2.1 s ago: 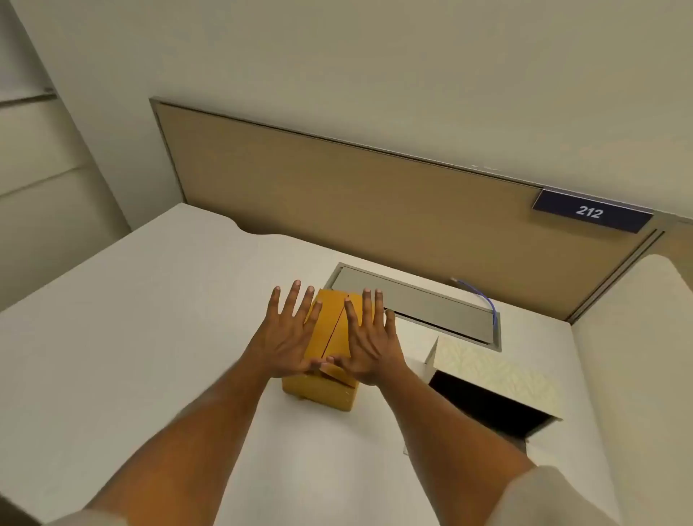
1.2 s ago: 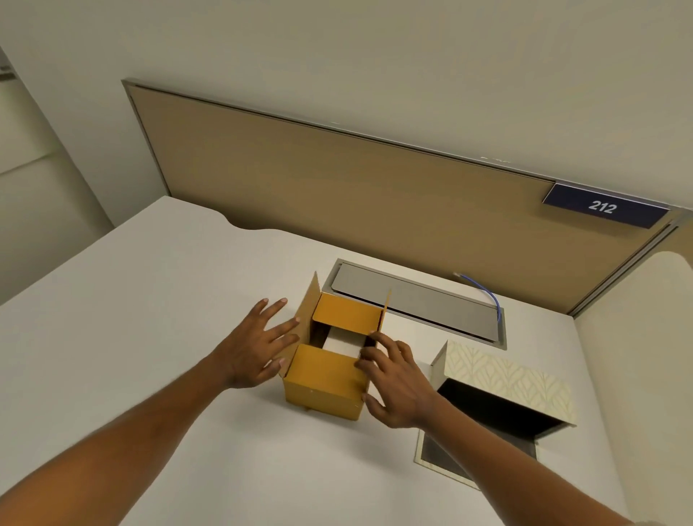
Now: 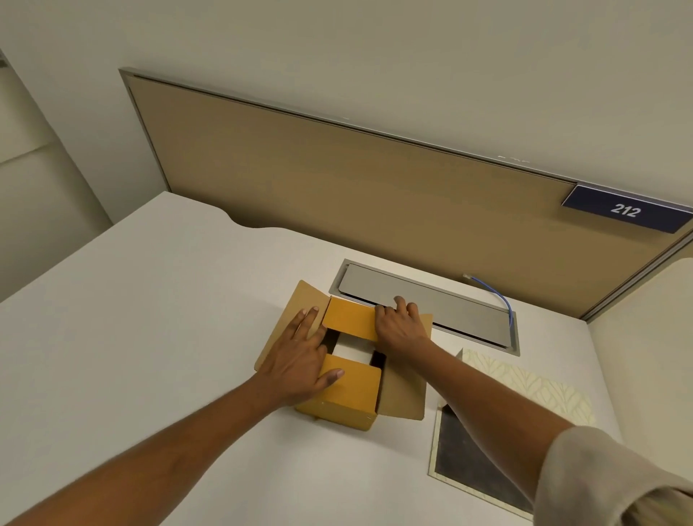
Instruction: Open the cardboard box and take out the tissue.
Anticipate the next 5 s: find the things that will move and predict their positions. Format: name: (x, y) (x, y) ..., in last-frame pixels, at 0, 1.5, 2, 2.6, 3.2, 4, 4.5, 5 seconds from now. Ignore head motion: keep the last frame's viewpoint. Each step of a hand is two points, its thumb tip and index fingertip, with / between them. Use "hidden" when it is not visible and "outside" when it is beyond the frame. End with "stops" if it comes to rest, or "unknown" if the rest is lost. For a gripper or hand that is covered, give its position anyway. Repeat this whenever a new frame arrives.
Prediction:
stack of white tissues: (354, 350) (354, 350) (350, 364) (348, 363) (351, 364) (349, 361) (352, 358) (346, 349)
left hand: (344, 368)/(317, 352) (351, 377)/(344, 348) (354, 391)/(336, 353) (363, 393)/(334, 364) (360, 383)/(329, 364) (359, 382)/(342, 356) (359, 376)/(335, 355) (355, 367)/(323, 337)
right hand: (375, 341)/(381, 310) (357, 356)/(336, 322) (359, 357)/(332, 338) (344, 342)/(334, 335) (363, 354)/(348, 335) (365, 357)/(340, 341) (367, 362)/(338, 334) (364, 347)/(342, 325)

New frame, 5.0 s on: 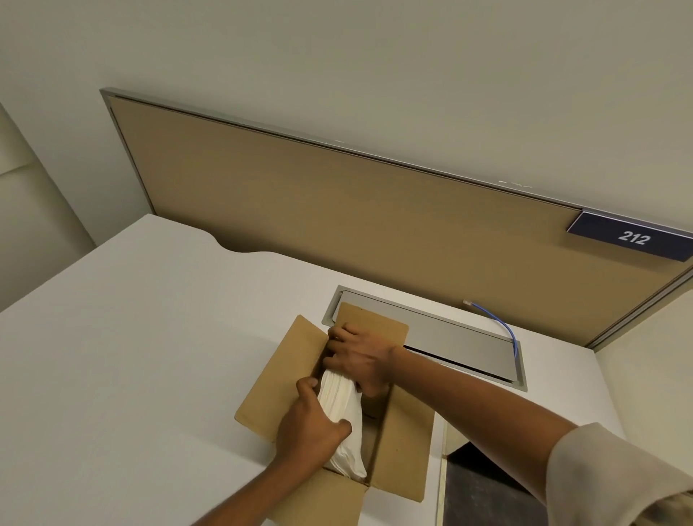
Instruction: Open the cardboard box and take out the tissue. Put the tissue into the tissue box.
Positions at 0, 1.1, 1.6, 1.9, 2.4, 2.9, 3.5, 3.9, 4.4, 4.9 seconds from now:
stack of white tissues: (342, 414) (522, 501) outside outside (522, 525) (519, 521) (523, 523) (523, 525) (527, 525) (524, 520)
left hand: (352, 418)/(316, 382) (476, 458)/(470, 436) (497, 499)/(497, 484) (490, 482)/(480, 460) outside/(509, 474) outside/(503, 465) outside/(512, 472) outside/(510, 471) outside/(512, 469) outside/(484, 507)
right hand: (362, 391)/(337, 366) (550, 481)/(538, 447) outside/(553, 501) (548, 520)/(547, 494) outside/(536, 486) outside/(523, 478) outside/(530, 481) outside/(529, 481) outside/(539, 484) outside

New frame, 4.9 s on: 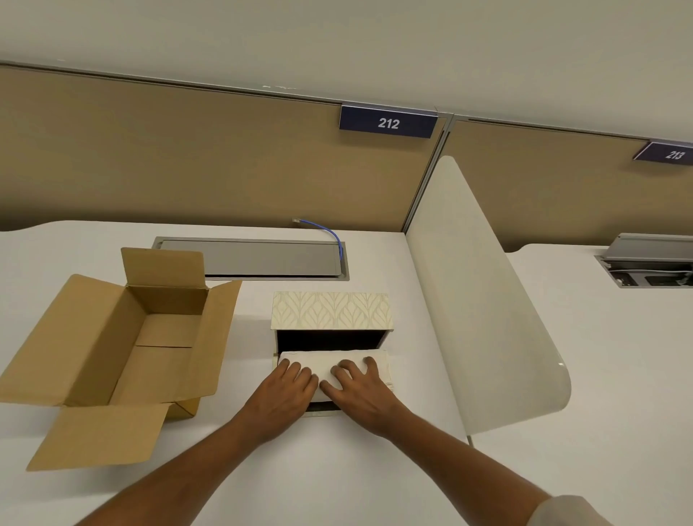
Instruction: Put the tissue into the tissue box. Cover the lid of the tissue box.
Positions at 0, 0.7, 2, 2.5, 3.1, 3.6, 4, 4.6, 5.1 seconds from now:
stack of white tissues: (330, 373) (334, 373) (327, 379) (335, 389) (336, 396) (337, 398) hidden hidden hidden
cream patterned tissue box: (331, 335) (331, 335) (335, 333) (335, 352) (335, 358) (336, 359) (335, 362) (335, 370) (335, 368)
left hand: (292, 398)/(303, 377) (289, 395)/(303, 375) (318, 341)/(311, 303) (293, 398)/(307, 351) (279, 425)/(294, 347) (271, 415)/(297, 358) (273, 419)/(298, 371) (256, 424)/(279, 376) (278, 397)/(284, 377)
right hand: (352, 407)/(331, 381) (350, 379)/(364, 345) (326, 410)/(338, 397) (329, 429)/(337, 381) (320, 440)/(324, 396) (319, 439)/(326, 397) (340, 419)/(342, 390) (340, 419)/(338, 379) (341, 415)/(331, 370)

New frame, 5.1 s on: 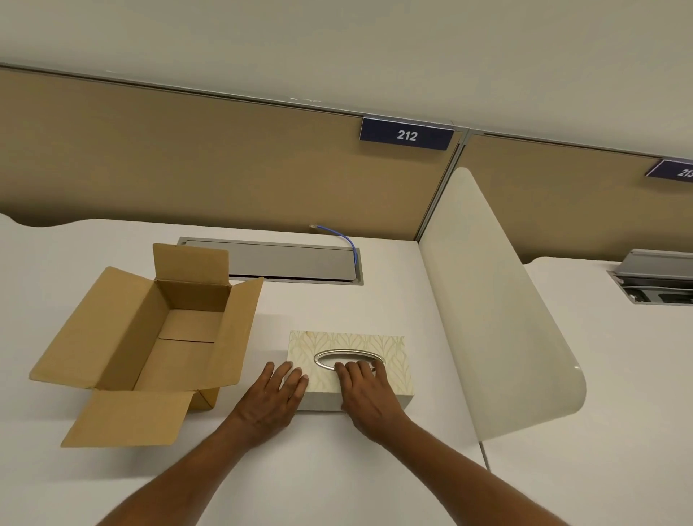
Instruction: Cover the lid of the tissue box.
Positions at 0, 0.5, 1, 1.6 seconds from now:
left hand: (295, 393)/(301, 374) (305, 383)/(311, 370) (308, 407)/(310, 378) (312, 442)/(304, 382)
right hand: (355, 414)/(347, 370) (348, 395)/(341, 361) (348, 396)/(341, 363) (341, 427)/(341, 374)

